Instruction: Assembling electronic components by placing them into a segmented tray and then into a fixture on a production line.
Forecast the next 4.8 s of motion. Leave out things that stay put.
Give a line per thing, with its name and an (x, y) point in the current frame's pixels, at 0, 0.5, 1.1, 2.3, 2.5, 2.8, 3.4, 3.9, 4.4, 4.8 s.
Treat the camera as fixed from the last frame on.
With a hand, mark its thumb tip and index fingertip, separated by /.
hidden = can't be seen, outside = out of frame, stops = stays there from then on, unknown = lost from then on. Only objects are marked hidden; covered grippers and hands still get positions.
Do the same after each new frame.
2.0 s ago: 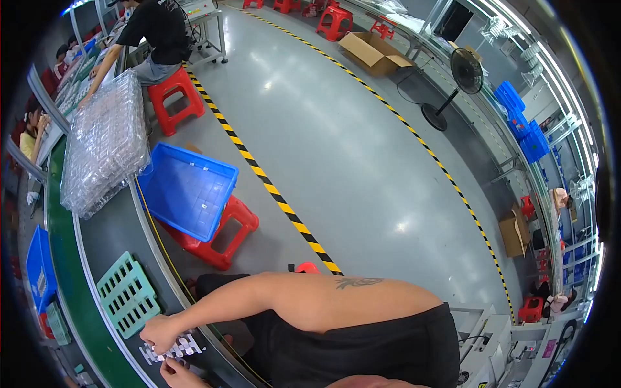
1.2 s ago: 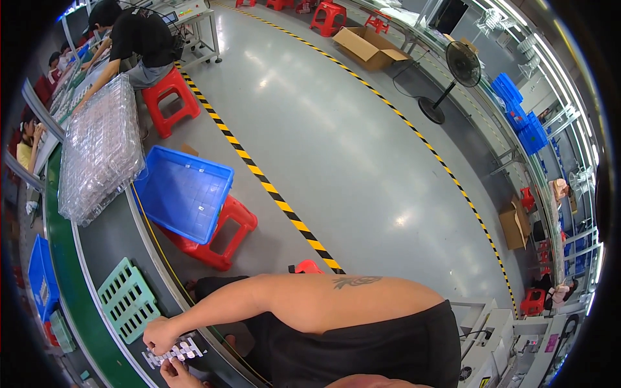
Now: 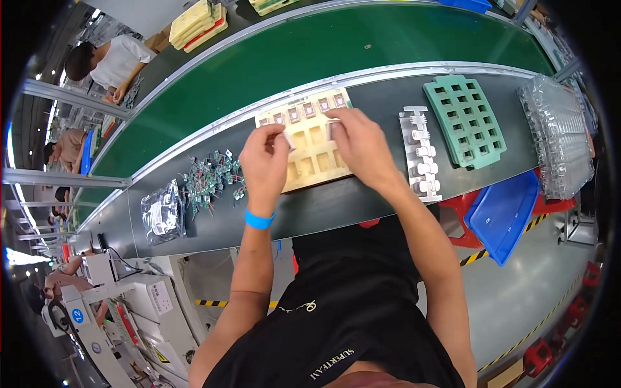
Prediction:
small pink component housing: (332, 121) (324, 128) (315, 136) stops
small pink component housing: hidden hidden hidden hidden hidden hidden hidden hidden (454, 149) (362, 118)
left hand: (278, 135)/(283, 129) (296, 130)/(298, 129) (318, 150)/(315, 126) (409, 128)/(400, 117) (409, 128)/(398, 116) (413, 129)/(398, 116) (389, 109)/(380, 100) (395, 107)/(387, 97) (396, 150)/(397, 141) (320, 123)/(319, 118)
right hand: (338, 124)/(332, 115) (317, 128)/(317, 124) (450, 156)/(448, 154) (404, 139)/(406, 133) (404, 139)/(406, 134) (404, 136)/(407, 133) (405, 137)/(408, 135) (409, 137)/(413, 134) (450, 150)/(450, 147) (367, 118)/(365, 107)

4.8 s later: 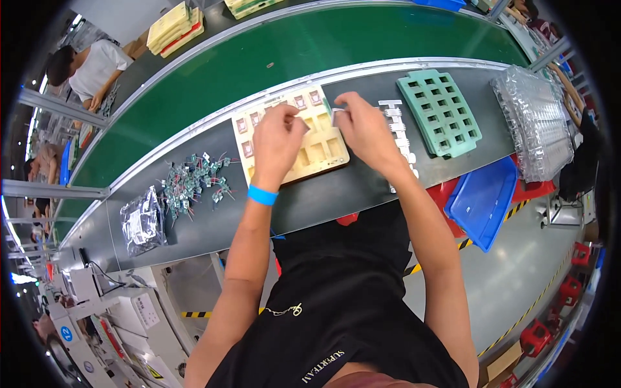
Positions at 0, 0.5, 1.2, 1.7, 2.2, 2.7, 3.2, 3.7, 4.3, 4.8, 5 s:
small pink component housing: (338, 113) (332, 116) (324, 121) stops
small pink component housing: hidden hidden hidden (313, 156) (280, 164) (253, 171) stops
small pink component housing: hidden hidden (406, 157) (358, 133) (312, 151) (268, 169) stops
small pink component housing: hidden hidden hidden hidden hidden hidden (393, 174) (295, 159) (290, 162) (285, 164) (285, 164)
small pink component housing: hidden hidden hidden hidden hidden hidden (406, 173) (344, 143) (320, 152) (302, 159) (302, 159)
left hand: (296, 120)/(295, 115) (307, 118)/(305, 119) (400, 164)/(391, 156) (309, 159)/(314, 150) (254, 165)/(255, 161) (253, 168)/(252, 163) (399, 180)/(394, 171) (295, 162)/(295, 151) (282, 156)/(281, 154) (249, 168)/(249, 157) (263, 180)/(257, 163)
right hand: (343, 112)/(340, 102) (326, 113)/(323, 111) (404, 158)/(407, 155) (367, 128)/(364, 117) (269, 161)/(267, 157) (321, 155)/(321, 151) (412, 172)/(412, 172) (343, 144)/(343, 135) (295, 150)/(297, 148) (355, 148)/(359, 135) (397, 159)/(417, 130)

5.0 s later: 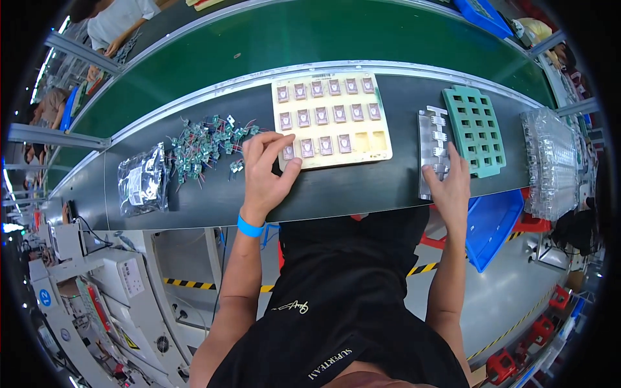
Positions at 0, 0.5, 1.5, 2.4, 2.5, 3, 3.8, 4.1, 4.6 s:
clear plastic segmented strip tray: (434, 150) (467, 142) (513, 132) stops
left hand: (292, 160)/(289, 140) (286, 157)/(283, 136) (255, 112)/(258, 99) (259, 118)/(262, 101) (260, 117)/(263, 99) unknown
right hand: (427, 167)/(452, 144) (464, 169)/(472, 156) (525, 153)/(518, 155) (525, 153)/(520, 156) (525, 154)/(520, 157) (526, 154)/(521, 157) (526, 155)/(524, 157) (527, 158)/(525, 159) (527, 153)/(519, 160)

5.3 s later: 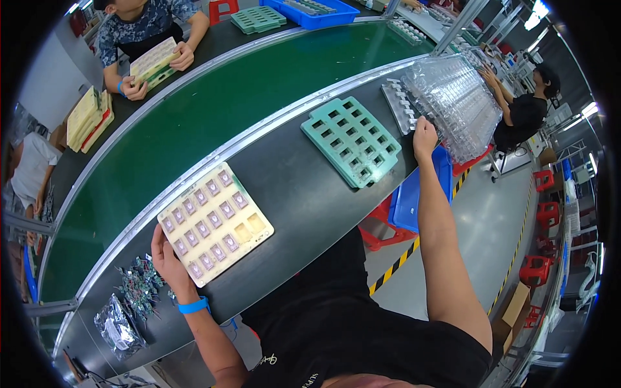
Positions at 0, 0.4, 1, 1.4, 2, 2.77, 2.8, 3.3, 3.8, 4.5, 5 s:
right hand: (422, 116)/(418, 126) (421, 117)/(417, 125) (421, 118)/(417, 126) (423, 117)/(419, 126) (422, 116)/(418, 123) (421, 117)/(416, 124) (421, 116)/(417, 124) (419, 116)/(416, 124) (415, 112)/(410, 118) (399, 118)/(410, 111) (405, 120)/(415, 113)

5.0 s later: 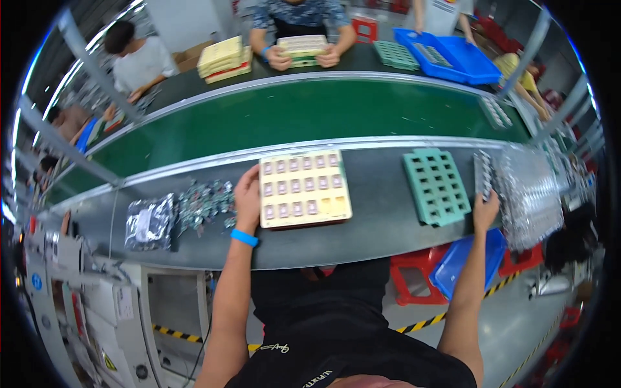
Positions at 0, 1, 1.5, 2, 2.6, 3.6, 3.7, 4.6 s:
left hand: (257, 178)/(261, 167) (257, 181)/(261, 168) (264, 176)/(268, 163) (269, 174)/(274, 163) (263, 173)/(268, 162) (262, 175)/(267, 164) (265, 173)/(271, 162) (264, 148)/(271, 141)
right hand: (481, 192)/(491, 190) (485, 186)/(500, 183) (232, 273)/(206, 294) (141, 301)/(121, 303) (296, 287)/(283, 290) (260, 311)/(262, 310) (254, 308)/(258, 307) (373, 146)/(368, 145)

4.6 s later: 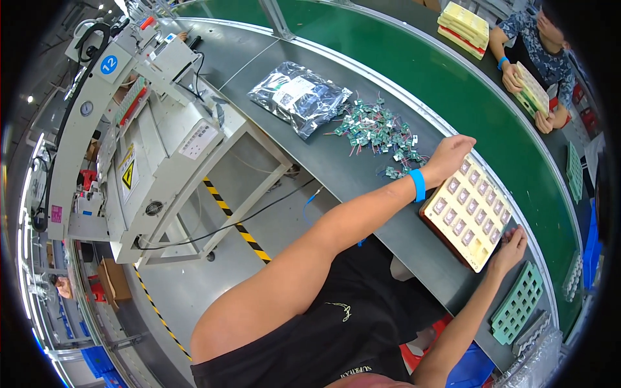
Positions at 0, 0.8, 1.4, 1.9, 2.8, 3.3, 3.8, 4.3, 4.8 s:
left hand: (468, 144)/(473, 142) (464, 155)/(473, 155) (460, 155)/(470, 155) (453, 149)/(462, 147) (452, 145)/(461, 143) stops
right hand: (520, 230)/(517, 224) (508, 229)/(507, 225) (505, 230)/(504, 226) (502, 226)/(501, 223) unknown

